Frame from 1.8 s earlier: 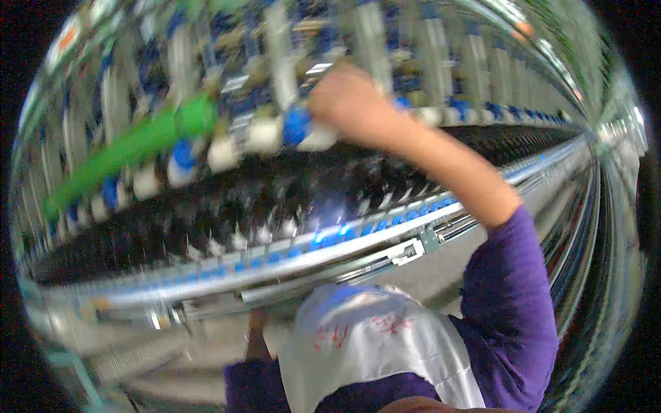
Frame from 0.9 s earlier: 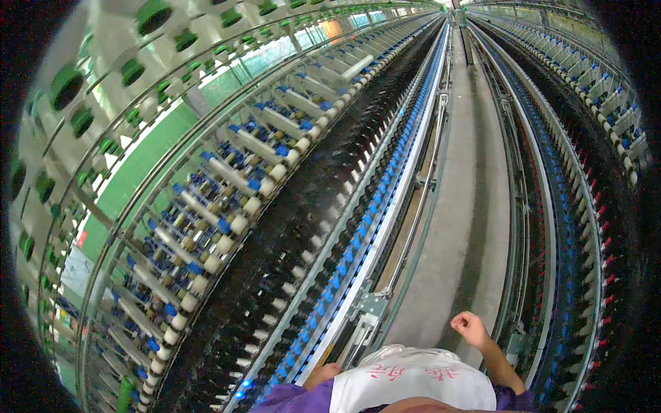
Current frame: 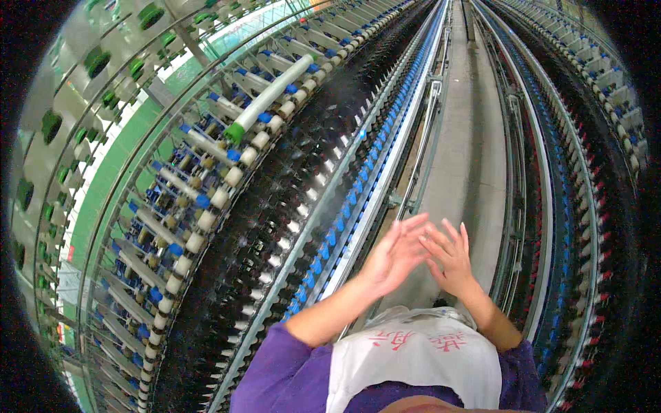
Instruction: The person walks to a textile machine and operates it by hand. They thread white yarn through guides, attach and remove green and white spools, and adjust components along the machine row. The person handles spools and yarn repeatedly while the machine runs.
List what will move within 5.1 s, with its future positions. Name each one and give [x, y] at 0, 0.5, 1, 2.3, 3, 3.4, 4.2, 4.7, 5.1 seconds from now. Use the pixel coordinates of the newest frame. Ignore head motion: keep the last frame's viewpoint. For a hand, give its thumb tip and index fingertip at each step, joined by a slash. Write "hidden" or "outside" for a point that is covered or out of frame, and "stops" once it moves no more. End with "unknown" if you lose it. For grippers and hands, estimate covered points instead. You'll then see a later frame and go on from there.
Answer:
green bobbin tube with thin white yarn layer: [268, 97] [268, 97] [268, 97] [293, 81] [342, 83] [342, 92] [348, 78] [356, 89] [371, 107]
left hand: [393, 221]/[426, 223] [381, 101]/[416, 98] [325, 92]/[364, 64] [389, 192]/[388, 189] [338, 107]/[341, 111] [305, 52]/[304, 54] [313, 62]/[312, 59] [344, 93]/[344, 91] [383, 153]/[385, 150]
right hand: [432, 260]/[427, 245] [376, 202]/[370, 198] [354, 167]/[350, 166] [327, 85]/[320, 87] [352, 87]/[337, 104] [354, 100]/[346, 113] [310, 45]/[306, 56] [331, 64]/[323, 76] [372, 116]/[366, 129]

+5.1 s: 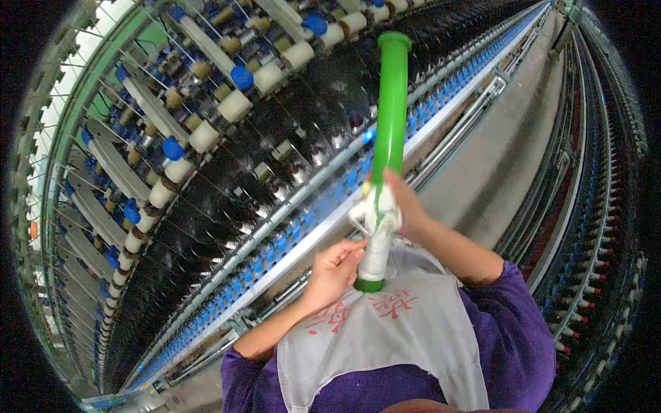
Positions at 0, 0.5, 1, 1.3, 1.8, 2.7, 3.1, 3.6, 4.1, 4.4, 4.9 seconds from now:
green bobbin tube with thin white yarn layer: [387, 160] [439, 141] [307, 130] [285, 132] [217, 185] [92, 275] stops
left hand: [359, 254]/[367, 245] [368, 263]/[378, 254] [347, 145]/[331, 144] [317, 139]/[311, 132] [261, 173]/[249, 172] [119, 258]/[108, 248] [290, 276]/[295, 270] [366, 270]/[363, 268] [304, 287]/[296, 274] unknown
right hand: [383, 164]/[364, 176] [435, 164]/[415, 156] [374, 256]/[374, 238] [401, 251]/[377, 252] [376, 254]/[371, 244] [352, 251]/[347, 245] [374, 248]/[372, 254] [379, 208]/[372, 206] [193, 161]/[182, 150] unknown

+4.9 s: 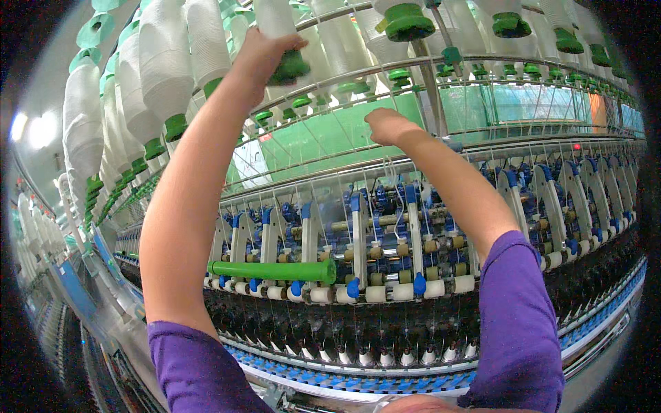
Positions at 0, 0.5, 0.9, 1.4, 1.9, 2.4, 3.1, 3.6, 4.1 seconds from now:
green bobbin tube with thin white yarn layer: [277, 29] [315, 226] [277, 252] [273, 252] [275, 253] [288, 252] stops
large full white yarn bobbin: [83, 124] [83, 124] [83, 124] [87, 126] [95, 112] [198, 119] outside [294, 15] [306, 48]
left hand: [307, 41]/[287, 37] [288, 269]/[284, 240] [261, 258]/[267, 241] [101, 162]/[83, 169] [97, 153]/[107, 149] [242, 267]/[249, 213] [310, 7]/[282, 4] [308, 39]/[298, 33] [280, 40]/[256, 37]
right hand: [376, 135]/[372, 127] [348, 209]/[337, 197] [302, 281]/[291, 244] [300, 280]/[290, 244] [297, 281]/[289, 246] [256, 275]/[229, 203] [343, 81]/[311, 18] outside outside

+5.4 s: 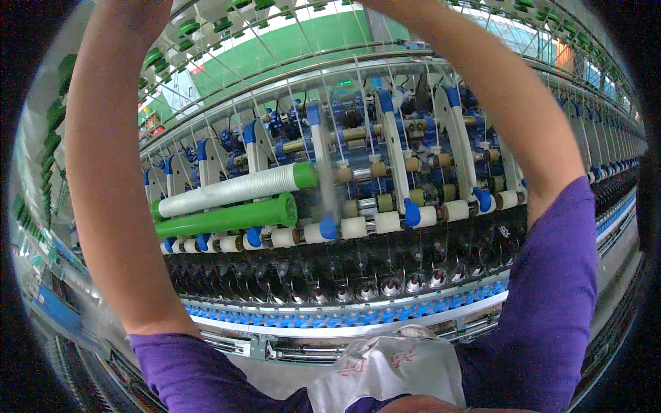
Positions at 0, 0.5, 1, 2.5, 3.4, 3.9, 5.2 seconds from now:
white yarn strand: hidden hidden [351, 62] [351, 123] [363, 132] [352, 178] [350, 175]
right hand: outside [336, 59]/[336, 53] [330, 57]/[327, 52] [347, 110]/[355, 105] [369, 113]/[367, 111] [356, 133]/[353, 128] [359, 151]/[358, 148]

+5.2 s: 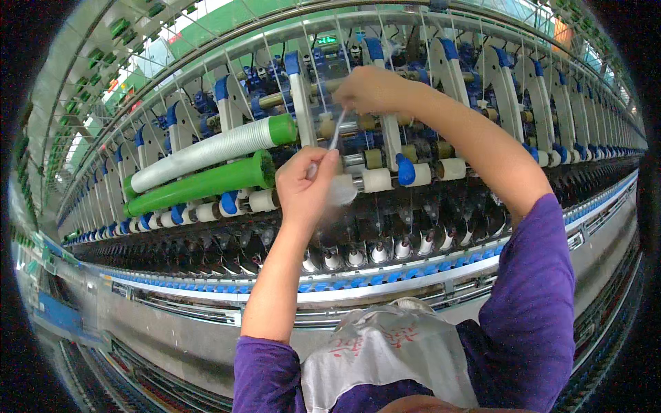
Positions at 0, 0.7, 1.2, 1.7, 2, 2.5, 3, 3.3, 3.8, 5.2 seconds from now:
green bobbin tube with thin white yarn layer: [209, 152] [209, 152] [209, 152] [199, 155] [267, 240] [519, 314] [578, 303] [600, 266] [602, 224] [621, 210]
white yarn strand: [337, 132] [229, 203] hidden hidden hidden hidden hidden hidden hidden hidden
left hand: [334, 154]/[329, 160] [187, 226]/[189, 226] [170, 241]/[169, 227] [272, 302]/[274, 303] [328, 314]/[328, 310] [443, 353]/[446, 347] [506, 333]/[509, 329] [569, 314]/[568, 315] [589, 278]/[589, 278] [630, 175]/[628, 169]
right hand: [346, 105]/[346, 103] [267, 226]/[265, 219] [191, 262]/[167, 248] [207, 177]/[210, 143] [328, 271]/[330, 227] [507, 369]/[516, 349] [559, 351]/[566, 338] [587, 304]/[592, 296] [599, 258]/[599, 250] [625, 206]/[618, 201]

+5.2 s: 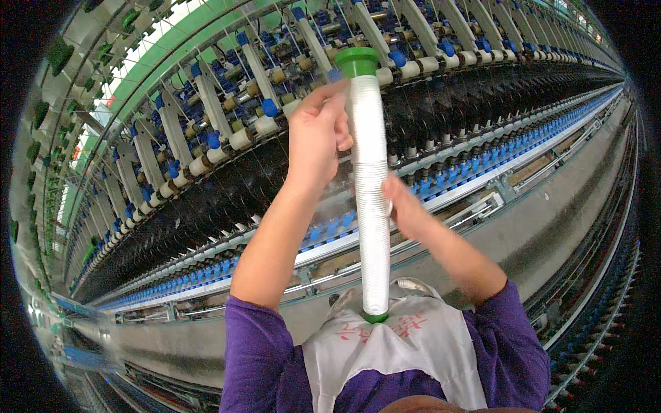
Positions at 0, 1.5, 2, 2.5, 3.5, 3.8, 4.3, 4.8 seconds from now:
green bobbin tube with thin white yarn layer: [371, 184] [443, 190] [361, 199] [344, 200] [341, 178] [334, 177] [303, 190] [295, 203]
left hand: [342, 94]/[347, 84] [375, 291]/[383, 282] [369, 190]/[360, 174] [330, 171]/[329, 163] [367, 190]/[354, 183] [353, 191]/[342, 178] [319, 203]/[310, 191] [310, 212]/[301, 198]
right hand: [377, 172]/[363, 164] [425, 212]/[418, 219] [364, 285]/[372, 273] [383, 285]/[366, 271] [411, 295]/[389, 271] [415, 288]/[387, 269] [401, 281]/[382, 276] [384, 293]/[371, 285]

